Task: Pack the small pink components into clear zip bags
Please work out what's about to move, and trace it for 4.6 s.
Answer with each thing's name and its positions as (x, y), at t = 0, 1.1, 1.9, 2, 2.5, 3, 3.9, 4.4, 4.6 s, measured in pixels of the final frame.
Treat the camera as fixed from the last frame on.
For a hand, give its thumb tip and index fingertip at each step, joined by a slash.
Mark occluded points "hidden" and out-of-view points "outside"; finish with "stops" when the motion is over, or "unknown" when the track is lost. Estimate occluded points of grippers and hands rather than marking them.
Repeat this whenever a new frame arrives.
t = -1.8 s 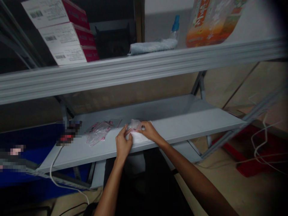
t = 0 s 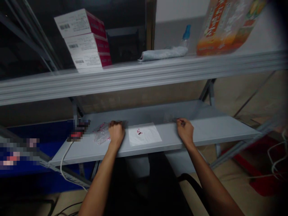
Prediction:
small clear zip bag: (116, 124) (148, 147) (141, 164) (140, 153) (136, 138) (134, 126) (142, 124) (144, 123) (144, 123)
left hand: (122, 127)/(122, 124) (148, 155)/(150, 145) (137, 160)/(139, 167) (134, 156)/(135, 162) (131, 145)/(130, 141) (128, 127)/(128, 125) (137, 121)/(137, 118) (138, 128)/(140, 125) (138, 128)/(140, 123)
right hand: (178, 121)/(177, 120) (149, 147)/(150, 152) (143, 160)/(146, 166) (146, 159)/(148, 164) (141, 137)/(140, 137) (140, 123)/(138, 119) (149, 128)/(147, 129) stops

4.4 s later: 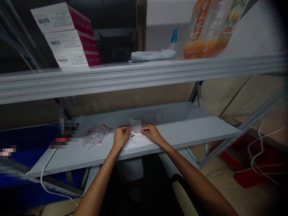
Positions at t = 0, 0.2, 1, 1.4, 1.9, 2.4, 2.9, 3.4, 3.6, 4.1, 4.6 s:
small clear zip bag: (135, 126) (136, 126) (161, 119) stops
small clear zip bag: hidden hidden (97, 133) (99, 134) (137, 177) (131, 161) (125, 160) (127, 144) (126, 137) (123, 131) (126, 127)
left hand: (130, 130)/(132, 127) (129, 131)/(131, 126) (102, 138)/(104, 132) (99, 141)/(102, 136) (131, 173)/(136, 176) (130, 166)/(131, 161) (122, 160)/(125, 166) (119, 148)/(118, 138) (123, 143)/(122, 136) (119, 131)/(117, 128) (123, 125)/(122, 121)
right hand: (141, 131)/(140, 133) (141, 131)/(140, 132) (155, 120)/(154, 129) (146, 132)/(146, 142) (141, 166)/(143, 168) (132, 159)/(134, 161) (133, 159)/(134, 164) (132, 140)/(133, 140) (130, 130)/(129, 131) (129, 129)/(132, 126) (133, 129)/(133, 128)

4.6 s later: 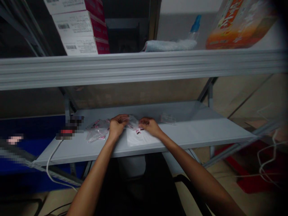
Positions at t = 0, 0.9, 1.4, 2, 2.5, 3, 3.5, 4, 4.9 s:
small clear zip bag: (133, 123) (139, 120) (140, 119) (162, 118) (160, 120) (160, 120) (160, 120) (160, 120) hidden
small clear zip bag: hidden hidden hidden (105, 125) (147, 150) (143, 153) (141, 151) (140, 161) (160, 158)
left hand: (130, 121)/(129, 116) (133, 129)/(132, 123) (110, 132)/(111, 125) (104, 130)/(105, 126) (136, 158)/(147, 155) (142, 166)/(144, 156) (143, 159)/(143, 155) (142, 161)/(145, 158) (160, 170)/(163, 159)
right hand: (140, 125)/(139, 124) (142, 126)/(143, 126) (145, 125)/(146, 125) (163, 119)/(164, 124) (149, 144)/(151, 152) (144, 152)/(146, 156) (143, 151)/(145, 160) (139, 155)/(140, 160) (161, 163)/(161, 166)

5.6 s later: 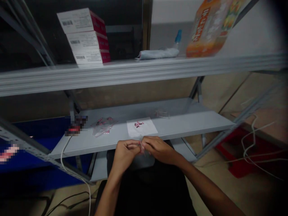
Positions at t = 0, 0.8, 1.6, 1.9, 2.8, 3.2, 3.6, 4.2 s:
small clear zip bag: (142, 146) (136, 119) (133, 120) (134, 119) (136, 120) (142, 113) (157, 112) (154, 113)
small clear zip bag: hidden hidden hidden hidden hidden hidden (112, 122) (144, 126)
left hand: (144, 148)/(145, 146) (134, 124)/(133, 121) (131, 122)/(128, 120) (129, 123)/(127, 120) (132, 127)/(132, 122) (127, 126)/(128, 119) (116, 126)/(116, 123) (142, 130)/(143, 128)
right hand: (145, 145)/(147, 152) (140, 118)/(140, 116) (138, 121)/(137, 117) (138, 122)/(138, 121) (138, 124)/(140, 125) (143, 117)/(145, 118) (153, 111)/(152, 121) (143, 127)/(144, 130)

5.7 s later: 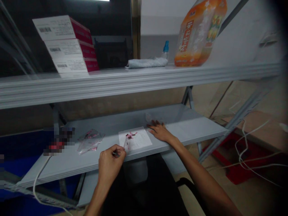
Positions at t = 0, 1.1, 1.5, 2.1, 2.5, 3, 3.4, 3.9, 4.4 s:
small clear zip bag: (150, 120) (160, 124) (163, 121) (163, 123) (158, 123) (160, 123) stops
small clear zip bag: (127, 144) (114, 149) (116, 148) (115, 147) (114, 146) (131, 146) (127, 132) stops
left hand: (122, 150)/(124, 152) (112, 150)/(116, 151) (113, 149)/(116, 151) (112, 149)/(115, 151) (112, 149)/(115, 151) (129, 150)/(130, 151) (120, 133)/(119, 129) (121, 135)/(122, 132) (118, 133)/(117, 131)
right hand: (149, 130)/(147, 126) (165, 126)/(164, 122) (168, 119)/(167, 119) (164, 124)/(163, 121) (164, 128)/(160, 126) (130, 145)/(131, 149) (129, 130)/(131, 124) (132, 127)/(130, 125) (131, 132)/(131, 133)

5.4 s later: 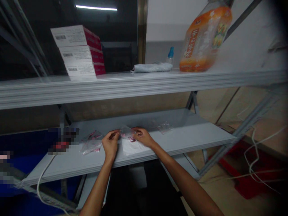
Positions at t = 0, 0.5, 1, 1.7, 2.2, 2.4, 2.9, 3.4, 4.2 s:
small clear zip bag: (127, 133) (129, 132) (129, 133) (131, 128) (133, 126) (150, 119) (153, 125) stops
small clear zip bag: hidden hidden hidden hidden hidden hidden (97, 139) (96, 141) (133, 144)
left hand: (119, 133)/(119, 132) (120, 135)/(121, 133) (125, 141)/(124, 134) (127, 142)/(126, 133) (123, 141)/(126, 134) (110, 140)/(112, 134) (95, 141)/(96, 135) (92, 137)/(91, 133) (129, 145)/(127, 142)
right hand: (133, 136)/(131, 131) (134, 137)/(134, 136) (133, 138)/(134, 139) (135, 134)/(136, 135) (136, 133)/(137, 133) (147, 124)/(146, 127) (143, 126)/(142, 137) (139, 131)/(141, 140) (142, 141)/(140, 144)

